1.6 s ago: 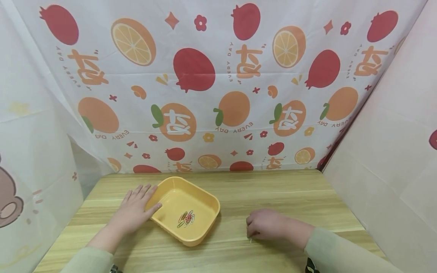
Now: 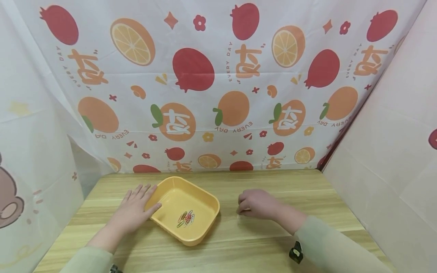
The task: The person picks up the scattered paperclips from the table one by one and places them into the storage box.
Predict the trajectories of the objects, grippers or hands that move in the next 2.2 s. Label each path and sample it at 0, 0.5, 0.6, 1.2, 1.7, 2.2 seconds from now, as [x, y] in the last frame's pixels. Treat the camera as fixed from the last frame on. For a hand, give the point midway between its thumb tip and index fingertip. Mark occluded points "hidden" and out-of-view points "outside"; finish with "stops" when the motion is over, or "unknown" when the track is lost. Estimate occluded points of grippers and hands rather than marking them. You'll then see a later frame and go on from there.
white paperclip: [239, 215] [232, 200] [227, 200] [193, 210] hidden hidden
right hand: [227, 216] [213, 207] [207, 206] [177, 215] [174, 219] unknown

